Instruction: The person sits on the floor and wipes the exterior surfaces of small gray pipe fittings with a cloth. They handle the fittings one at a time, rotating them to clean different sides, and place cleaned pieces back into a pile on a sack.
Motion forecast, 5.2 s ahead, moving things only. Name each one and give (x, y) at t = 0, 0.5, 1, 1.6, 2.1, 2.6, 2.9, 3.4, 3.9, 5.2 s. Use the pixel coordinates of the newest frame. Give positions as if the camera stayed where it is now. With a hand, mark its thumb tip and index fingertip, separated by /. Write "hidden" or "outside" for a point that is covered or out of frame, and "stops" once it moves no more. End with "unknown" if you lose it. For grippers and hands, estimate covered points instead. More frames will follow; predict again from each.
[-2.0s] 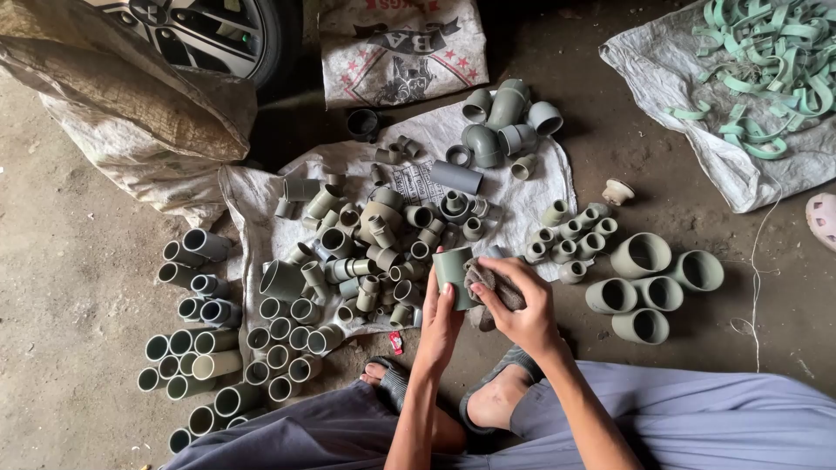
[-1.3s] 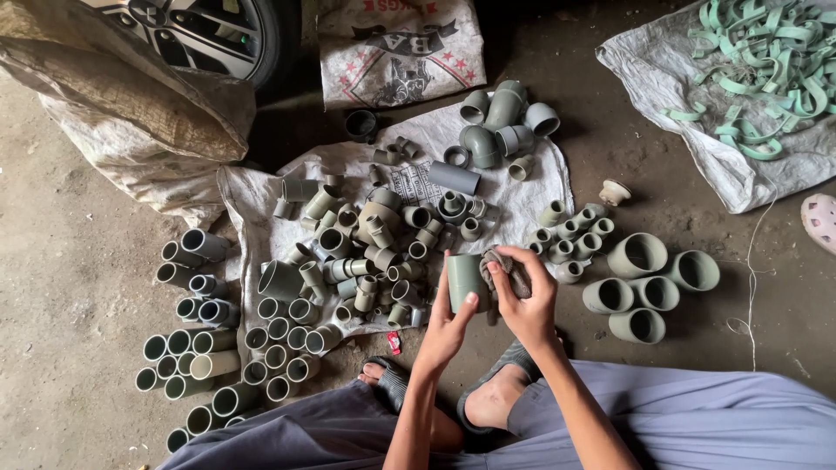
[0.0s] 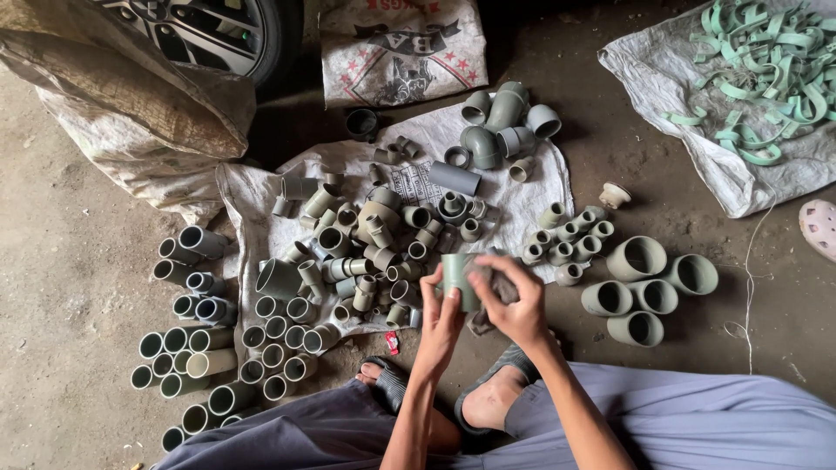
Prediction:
gray-green pipe coupling: (460, 281) (464, 284) (439, 268) (470, 283) (474, 282) (460, 274) (460, 273) (470, 282) stops
gray-brown wiping cloth: (491, 291) (503, 281) (488, 294) (507, 273) (509, 278) (492, 296) (498, 289) (506, 281) stops
left hand: (454, 293)/(447, 272) (447, 293)/(450, 273) (437, 282)/(429, 256) (478, 295)/(452, 258) (452, 290)/(461, 261) (444, 285)/(443, 252) (447, 286)/(445, 257) (482, 302)/(461, 260) (463, 295)/(462, 262) (483, 299)/(472, 264)
right hand: (469, 276)/(473, 267) (486, 267)/(486, 255) (469, 296)/(469, 285) (493, 262)/(497, 249) (499, 259)/(500, 247) (465, 286)/(463, 276) (474, 281)/(474, 271) (488, 265)/(492, 253) (503, 260)/(504, 249) (493, 264)/(495, 252)

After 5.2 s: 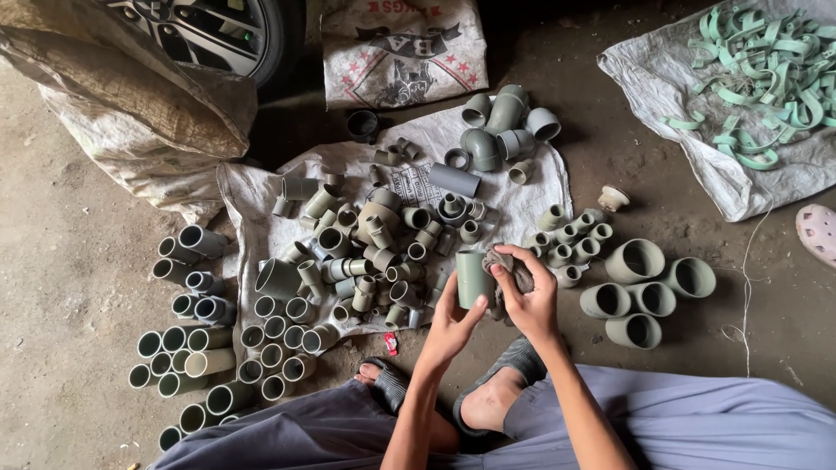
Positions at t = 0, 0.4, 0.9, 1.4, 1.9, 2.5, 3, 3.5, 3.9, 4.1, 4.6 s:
gray-green pipe coupling: (474, 279) (477, 286) (463, 280) (470, 284) (477, 285) (474, 282) (476, 283) (453, 271) (448, 272) (447, 272) (459, 282)
gray-brown wiping cloth: (508, 277) (511, 279) (504, 289) (507, 281) (517, 276) (510, 279) (512, 281) (498, 310) (491, 291) stops
left hand: (484, 298)/(472, 264) (473, 299)/(468, 261) (450, 288)/(457, 255) (462, 295)/(459, 261) (471, 291)/(467, 266) (464, 295)/(464, 263) (474, 299)/(459, 259) (440, 285)/(438, 262) (452, 290)/(431, 261) (447, 284)/(432, 261) (455, 292)/(452, 273)
right hand: (493, 263)/(495, 251) (499, 262)/(499, 253) (484, 283)/(483, 275) (491, 273)/(490, 264) (504, 262)/(504, 252) (503, 261)/(501, 251) (506, 264)/(506, 251) (482, 279)/(489, 271) (471, 280)/(469, 266) (469, 286)/(470, 271) (480, 280)/(479, 271)

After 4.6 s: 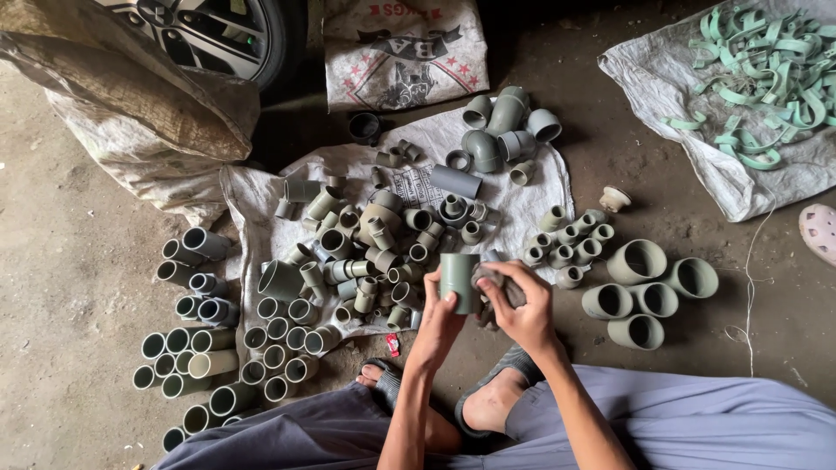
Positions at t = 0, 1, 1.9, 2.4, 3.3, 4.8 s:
gray-green pipe coupling: (458, 282) (464, 285) (474, 275) (463, 283) (425, 278) (432, 275)
gray-brown wiping cloth: (494, 290) (501, 281) (512, 274) (505, 288) (484, 299) (445, 358)
left hand: (455, 292)/(452, 272) (457, 288)/(469, 259) (470, 291)/(463, 268) (448, 288)/(461, 262) (400, 275)/(396, 252) (409, 274)/(409, 247)
right hand: (479, 280)/(479, 270) (485, 268)/(489, 259) (502, 260)/(504, 248) (496, 273)/(496, 266) (474, 303)/(477, 292) (452, 321)/(452, 297)

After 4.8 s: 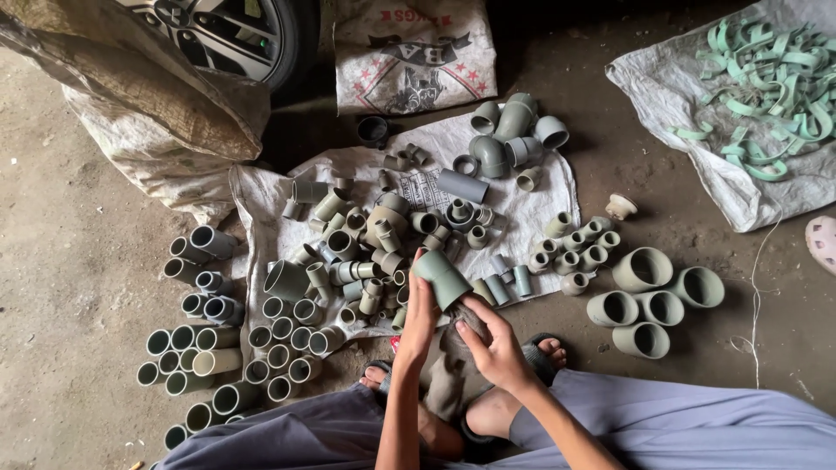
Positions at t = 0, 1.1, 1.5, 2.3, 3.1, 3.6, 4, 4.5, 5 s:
gray-green pipe coupling: (441, 278) (460, 271) (444, 282) (439, 290) (443, 291) (457, 284) (453, 276) (451, 278) (458, 274)
gray-brown wiping cloth: (453, 362) (455, 357) (455, 350) (453, 354) (455, 359) (464, 342) (454, 361) (454, 347) (466, 334)
left hand: (419, 277)/(419, 250) (456, 292)/(433, 259) (438, 292)/(430, 280) (431, 306)/(435, 267) (440, 313)/(438, 268) (466, 303)/(441, 284) (445, 303)/(434, 261) (445, 292)/(442, 277) (460, 295)/(429, 254)
right hand: (461, 325)/(461, 300) (466, 319)/(458, 297) (455, 336)/(450, 311) (451, 340)/(440, 320) (458, 340)/(447, 323) (459, 330)/(452, 312) (466, 336)/(458, 318) (458, 333)/(455, 308) (468, 320)/(459, 293)

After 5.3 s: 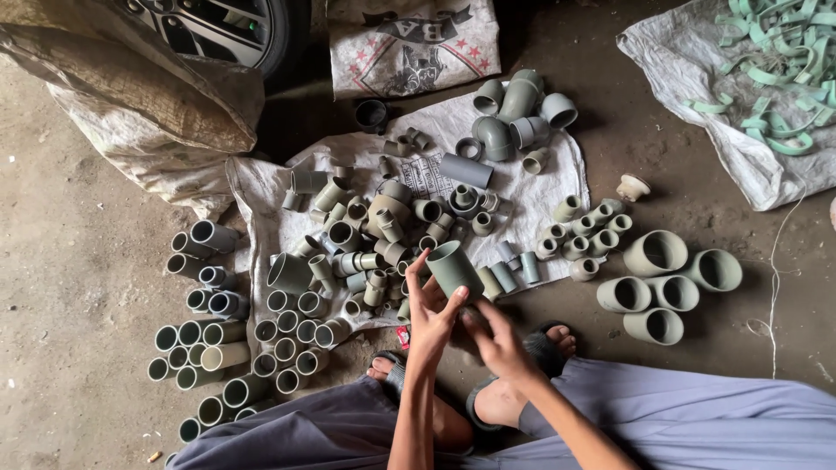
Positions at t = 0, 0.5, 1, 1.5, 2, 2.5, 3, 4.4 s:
gray-green pipe coupling: (455, 273) (458, 270) (468, 281) (459, 279) (414, 272) (443, 285) (449, 289) (449, 275)
gray-brown wiping cloth: (468, 333) (461, 344) (466, 358) (468, 347) (491, 339) (496, 301) (503, 315) (477, 325)
left hand: (465, 289)/(428, 251) (473, 290)/(425, 248) (453, 304)/(457, 255) (460, 303)/(443, 264) (401, 282)/(406, 250) (439, 297)/(424, 259) (443, 298)/(417, 255) (450, 278)/(410, 245)
right hand: (464, 316)/(452, 301) (474, 311)/(458, 306) (481, 324)/(467, 307) (468, 327)/(458, 330) (502, 332)/(487, 301) (507, 302)/(501, 279) (495, 309)/(485, 299) (467, 316)/(469, 298)

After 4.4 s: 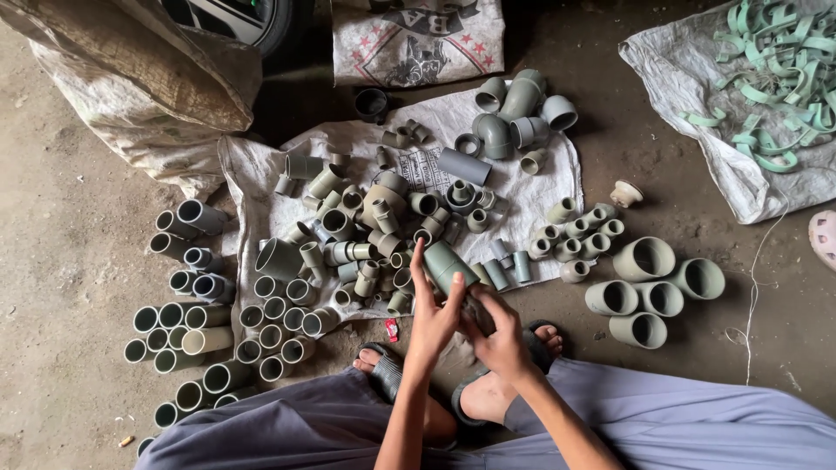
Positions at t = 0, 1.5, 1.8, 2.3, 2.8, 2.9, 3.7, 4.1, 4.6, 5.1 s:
gray-green pipe coupling: (448, 269) (451, 276) (451, 272) (456, 269) (441, 282) (439, 286) (437, 283) (453, 271) (462, 263) (451, 271)
gray-brown wiping cloth: (473, 320) (455, 356) (470, 319) (457, 351) (447, 351) (445, 358) (440, 353) (469, 320) (454, 338) (456, 347)
left hand: (449, 272)/(410, 237) (448, 289)/(442, 243) (465, 287)/(430, 250) (453, 289)/(442, 267) (438, 304)/(438, 252) (430, 309)/(440, 253) (424, 308)/(434, 254) (454, 281)/(430, 244) (448, 273)/(457, 260) (442, 295)/(454, 252)
right hand: (463, 311)/(466, 292) (458, 323)/(454, 302) (465, 306)/(457, 292) (461, 314)/(460, 307) (445, 332)/(440, 313) (445, 339)/(439, 321) (443, 340)/(432, 318) (456, 311)/(452, 287) (460, 309)/(456, 294) (466, 321)/(458, 288)

